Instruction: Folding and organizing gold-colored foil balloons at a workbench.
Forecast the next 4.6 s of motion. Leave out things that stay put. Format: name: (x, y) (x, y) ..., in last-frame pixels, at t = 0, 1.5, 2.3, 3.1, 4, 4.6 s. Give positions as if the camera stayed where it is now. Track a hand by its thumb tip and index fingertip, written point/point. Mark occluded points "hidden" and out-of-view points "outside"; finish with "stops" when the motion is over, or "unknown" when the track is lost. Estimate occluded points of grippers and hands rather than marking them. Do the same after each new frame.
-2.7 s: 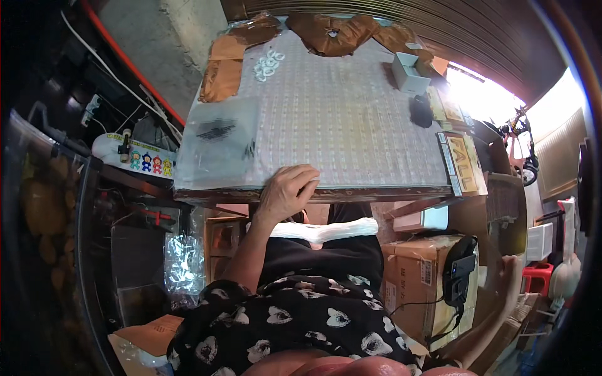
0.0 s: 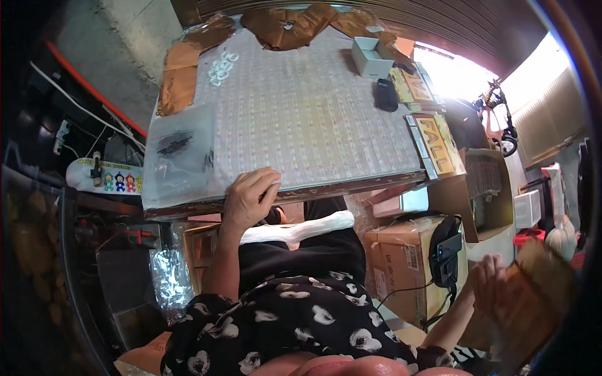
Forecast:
gold foil letter A balloon: (287, 27) (287, 27) (288, 28) (288, 16) (292, 102) (280, 117)
brown cardboard sheet: (531, 301) (513, 273) stops
left hand: (277, 186)/(276, 177) (273, 186)/(276, 175) (283, 49)/(282, 45) (290, 45)/(287, 39) (259, 113)/(259, 116) (237, 79)/(236, 74)
right hand: (503, 278)/(498, 279) (442, 109)/(431, 93) (299, 51)/(298, 44) (312, 24)/(313, 20) (320, 160)/(311, 145) (298, 142)/(294, 115)

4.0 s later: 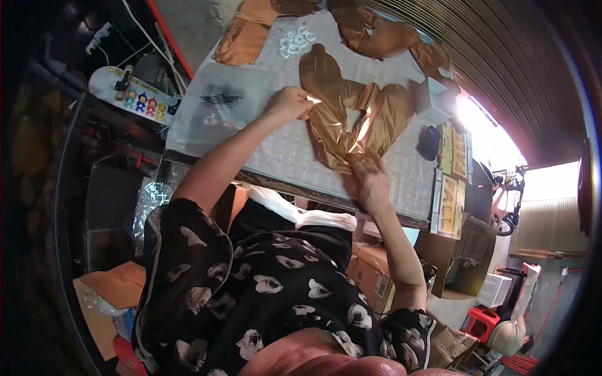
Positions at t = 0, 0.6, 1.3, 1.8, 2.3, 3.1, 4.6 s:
gold foil letter A balloon: (353, 111) (336, 119) (336, 109) stops
gold foil letter L balloon: (249, 23) (249, 23) (249, 23) (256, 24) (257, 26) (257, 32) outside
left hand: (314, 101)/(311, 103) (307, 59)/(308, 53) (306, 44)/(308, 36) (240, 49)/(240, 44) (245, 53)/(242, 53) (248, 42)/(244, 39) (270, 40)/(271, 28)
right hand: (351, 172)/(350, 156) (338, 145)/(345, 119) unknown

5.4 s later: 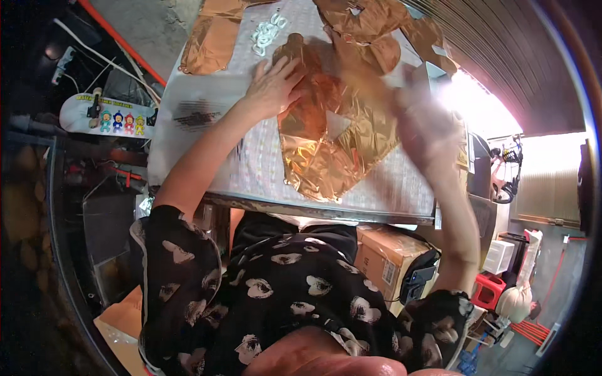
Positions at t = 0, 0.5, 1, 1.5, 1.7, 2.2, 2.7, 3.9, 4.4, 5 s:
gold foil letter L balloon: (367, 80) (355, 118) (348, 121) (358, 124) (361, 125) (345, 120) (351, 120) (352, 123) (351, 120) (342, 125)
left hand: (299, 93)/(304, 70) (306, 101)/(301, 78) (324, 112)/(319, 81) (347, 156)/(349, 125) (348, 156)/(353, 125) (320, 119)/(318, 103) (303, 115)/(298, 93) (319, 119)/(319, 100) (318, 147)/(320, 132) (315, 148)/(320, 135)
right hand: (405, 106)/(399, 97) (343, 186)/(347, 169) (366, 107)/(376, 86) (388, 72)/(395, 71) (388, 61)/(393, 62) (367, 101)/(377, 77) (342, 134)/(352, 109) (341, 133)/(353, 106) (339, 138)/(348, 112) (339, 134)/(350, 114)

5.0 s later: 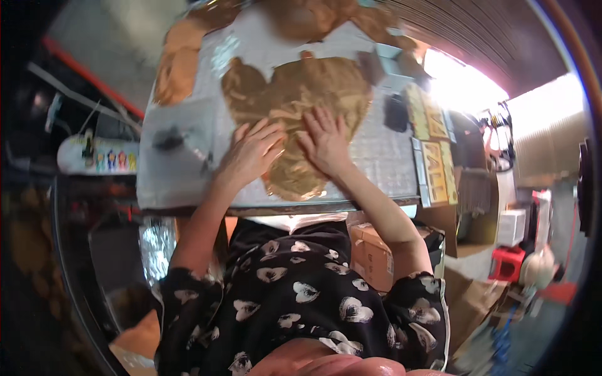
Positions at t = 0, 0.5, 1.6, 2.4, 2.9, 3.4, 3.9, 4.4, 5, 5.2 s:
gold foil letter F balloon: (386, 28) (386, 28) (387, 33) (368, 1) outside outside (332, 46) (367, 84) (354, 82) (318, 99)
left hand: (280, 151)/(282, 138) (386, 97)/(385, 95) (419, 55)/(410, 48) outside outside outside (330, 22)/(322, 13) (257, 109)/(295, 129) (289, 29)/(279, 17) (282, 61)/(258, 47)
right hand: (302, 133)/(309, 111) (401, 133)/(400, 126) (442, 90)/(442, 78) (392, 59)/(388, 53) (398, 49)/(398, 41) outside outside outside (398, 175)/(392, 167) (326, 173)/(321, 166)

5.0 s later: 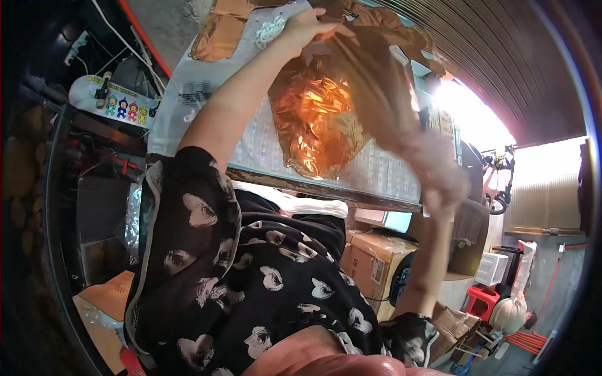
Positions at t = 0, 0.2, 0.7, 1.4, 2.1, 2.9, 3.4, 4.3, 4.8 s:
gold foil letter F balloon: (381, 85) (341, 94) (336, 101) (330, 111) (332, 112) stops
left hand: (334, 22)/(325, 10) (317, 51)/(296, 33) (294, 81)/(294, 73) (285, 90)/(287, 82) (301, 108)/(301, 100) (308, 122)/(306, 108) (308, 122)/(307, 107) (286, 83)/(285, 80) (272, 94)/(258, 88)
right hand: (416, 167)/(414, 157) (344, 158)/(341, 151) (335, 167)/(339, 160) (324, 123)/(332, 101) unknown

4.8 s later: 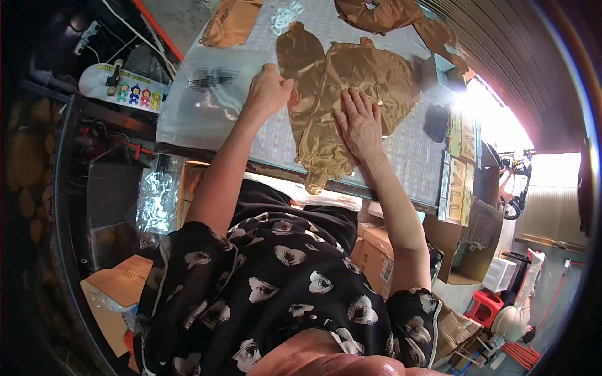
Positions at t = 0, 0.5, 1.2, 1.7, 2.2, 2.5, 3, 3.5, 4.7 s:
gold foil letter A balloon: (301, 70) (305, 68) (342, 72) (344, 71) (343, 71) (334, 73) (334, 81) (333, 83) (344, 78)
left hand: (291, 82)/(277, 75) (304, 64)/(290, 68) (320, 72)/(325, 63) (323, 84)/(329, 69) (325, 86)/(333, 68) (327, 87)/(338, 72) (331, 96)/(338, 72) (331, 106)/(339, 70) (326, 77)/(326, 58)
right hand: (337, 113)/(346, 91) (337, 115)/(346, 92) (336, 116)/(346, 95) (337, 119)/(346, 101) (338, 116)/(345, 97) (323, 134)/(325, 117) (319, 160)/(312, 139) (317, 163)/(307, 143) (339, 119)/(341, 97)

